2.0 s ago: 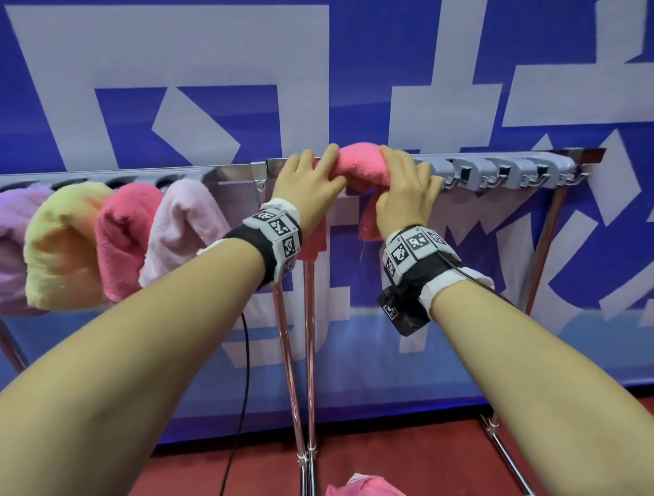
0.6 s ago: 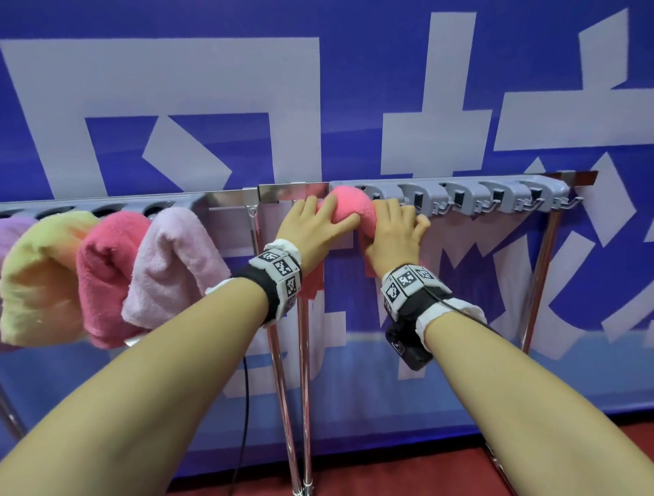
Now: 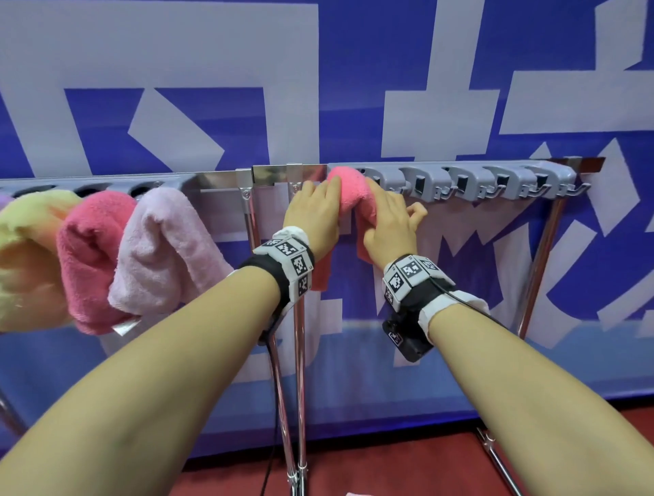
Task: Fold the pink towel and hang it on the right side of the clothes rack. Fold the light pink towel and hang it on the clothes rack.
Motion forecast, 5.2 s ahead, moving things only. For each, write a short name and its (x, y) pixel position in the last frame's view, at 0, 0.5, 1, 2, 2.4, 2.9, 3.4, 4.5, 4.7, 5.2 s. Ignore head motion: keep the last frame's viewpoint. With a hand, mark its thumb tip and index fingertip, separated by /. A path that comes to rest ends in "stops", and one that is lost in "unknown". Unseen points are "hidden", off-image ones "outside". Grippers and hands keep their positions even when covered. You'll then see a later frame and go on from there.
pink towel: (350, 208) (351, 221) (350, 227) stops
left hand: (320, 223)/(331, 187) (336, 244)/(336, 195) (308, 303)/(307, 284) (319, 486)/(318, 479) outside outside outside (323, 466)/(319, 412) (298, 414)/(301, 393) (304, 354)/(296, 343)
right hand: (378, 233)/(368, 181) (364, 240)/(365, 216) (353, 302)/(352, 298) (346, 478)/(345, 479) outside outside outside (347, 405)/(345, 399) (338, 391)/(341, 391) (329, 421)/(341, 424)

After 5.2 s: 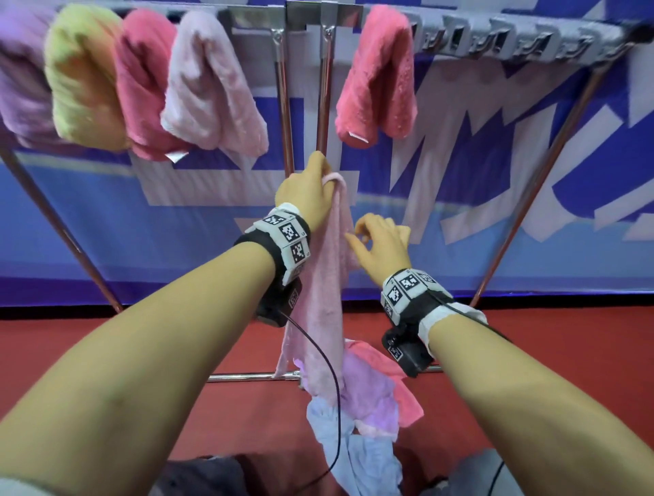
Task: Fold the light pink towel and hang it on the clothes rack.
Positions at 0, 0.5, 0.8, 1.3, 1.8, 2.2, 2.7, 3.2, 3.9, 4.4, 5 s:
light pink towel: (325, 281) (323, 238) (326, 258) (341, 252) (303, 231) (318, 221) (323, 253) (310, 237) (322, 251) (324, 255) (334, 235)
left hand: (333, 172)/(326, 167) (319, 136)/(321, 128) (316, 175)/(319, 167) (322, 175)/(323, 173) (288, 155)/(292, 149) (279, 179)/(297, 175) (342, 217)/(327, 194) (307, 178)/(326, 172) (325, 203)/(325, 190) (304, 201)/(296, 187) (256, 154)/(265, 135)
right hand: (347, 233)/(356, 236) (335, 226)/(332, 231) (352, 198)/(341, 196) (350, 183)/(347, 178) (327, 215)/(334, 223) (357, 189)/(355, 193) (342, 189)/(345, 192) (324, 220)/(331, 206) (352, 179)/(347, 183) (381, 182)/(382, 185) (407, 177)/(406, 172)

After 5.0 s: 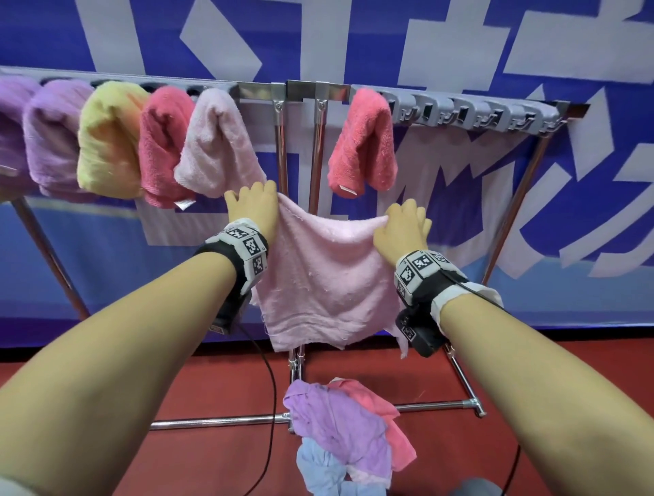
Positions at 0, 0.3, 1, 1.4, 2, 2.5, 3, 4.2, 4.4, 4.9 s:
light pink towel: (329, 278) (329, 287) (335, 279) (329, 287) (332, 278) (335, 289) (328, 284) (328, 280) (329, 282) (347, 285)
left hand: (259, 206)/(268, 189) (277, 226)/(275, 201) (271, 221)/(278, 210) (289, 213)/(283, 204) (266, 225)/(278, 208) (261, 224)/(270, 208) (261, 227)/(262, 209) (278, 202)/(291, 199) (315, 205)/(327, 206) (356, 206)/(355, 180)
right hand: (391, 226)/(390, 221) (402, 224)/(397, 220) (409, 231)/(404, 224) (410, 229)/(405, 224) (415, 238)/(411, 229) (410, 238)/(402, 228) (406, 234)/(404, 228) (393, 213)/(380, 209) (373, 210)/(362, 206) (352, 209)/(356, 184)

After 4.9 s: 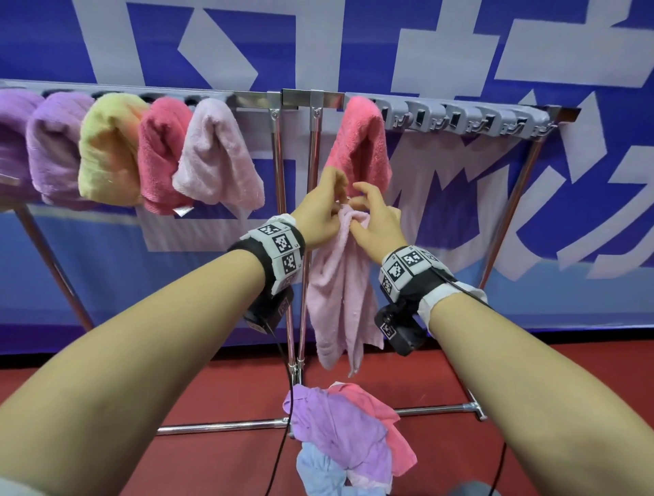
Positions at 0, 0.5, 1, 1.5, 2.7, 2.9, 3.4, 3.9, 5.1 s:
light pink towel: (341, 288) (338, 276) (333, 290) (334, 291) (328, 293) (323, 290) (340, 279) (334, 282) (317, 259)
left hand: (349, 211)/(347, 186) (351, 230)/(338, 208) (305, 218)/(315, 210) (312, 224)/(298, 219) (296, 219)/(304, 211) (294, 214)/(301, 208) (340, 219)/(339, 212) (336, 211)/(344, 194) (326, 205)/(324, 197)
right hand: (345, 214)/(349, 189) (358, 207)/(361, 211) (365, 228)/(369, 216) (361, 222)/(381, 233) (379, 239)/(353, 215) (379, 233)/(341, 218) (353, 223)/(339, 212) (350, 218)/(346, 195) (342, 231)/(344, 205)

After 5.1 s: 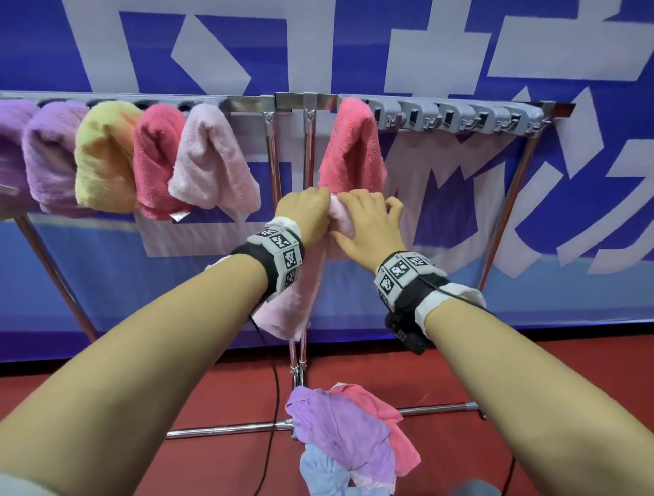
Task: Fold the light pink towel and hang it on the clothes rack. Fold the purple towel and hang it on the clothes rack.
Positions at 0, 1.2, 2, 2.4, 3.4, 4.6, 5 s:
light pink towel: (312, 261) (375, 203) (404, 126) (395, 129) (398, 131) (393, 151) (391, 157)
left hand: (320, 207)/(318, 199) (384, 166)/(400, 153) (392, 120)/(388, 128) (391, 123)/(393, 122) (381, 150)/(387, 133) (390, 145)/(387, 119) (360, 184)/(355, 176)
right hand: (336, 232)/(338, 206) (397, 167)/(400, 162) (438, 120)/(434, 94) (410, 121)/(411, 98) (418, 141)/(413, 120) (406, 154)/(410, 132) (388, 193)/(384, 181)

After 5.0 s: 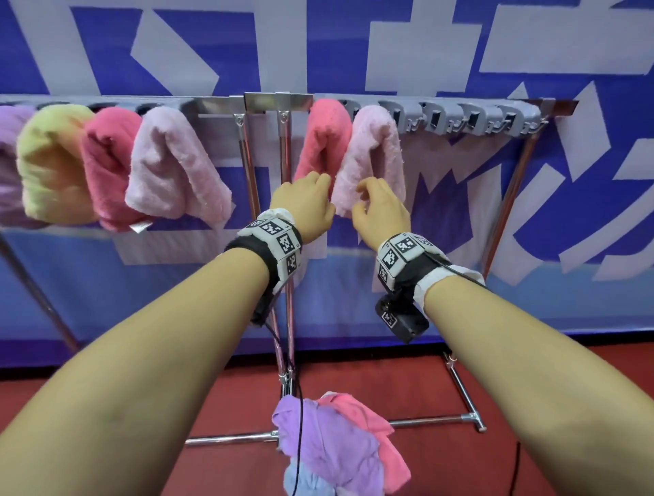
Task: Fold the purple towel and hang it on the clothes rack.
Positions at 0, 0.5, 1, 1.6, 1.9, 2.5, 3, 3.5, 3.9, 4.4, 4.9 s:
purple towel: (329, 442) (329, 442) (329, 442) (316, 433) (316, 421) (300, 371) (283, 337) (270, 317) (271, 333) (290, 315) (274, 316)
left hand: (328, 195)/(325, 186) (285, 313)/(281, 311) (298, 386)/(299, 385) (305, 420)/(312, 402) (311, 397)/(312, 395) (298, 327)/(294, 323) (265, 285)/(267, 269) (270, 230)/(264, 234) (263, 209)/(258, 197) (291, 262)/(284, 244) (268, 219)/(281, 212)
right hand: (362, 203)/(359, 190) (319, 308)/(315, 305) (321, 381)/(320, 381) (321, 416)/(321, 412) (323, 387)/(319, 386) (330, 335)/(328, 328) (335, 272)/(326, 259) (315, 264)/(317, 229) (298, 285)/(304, 301) (324, 241)/(319, 244) (303, 264)/(311, 258)

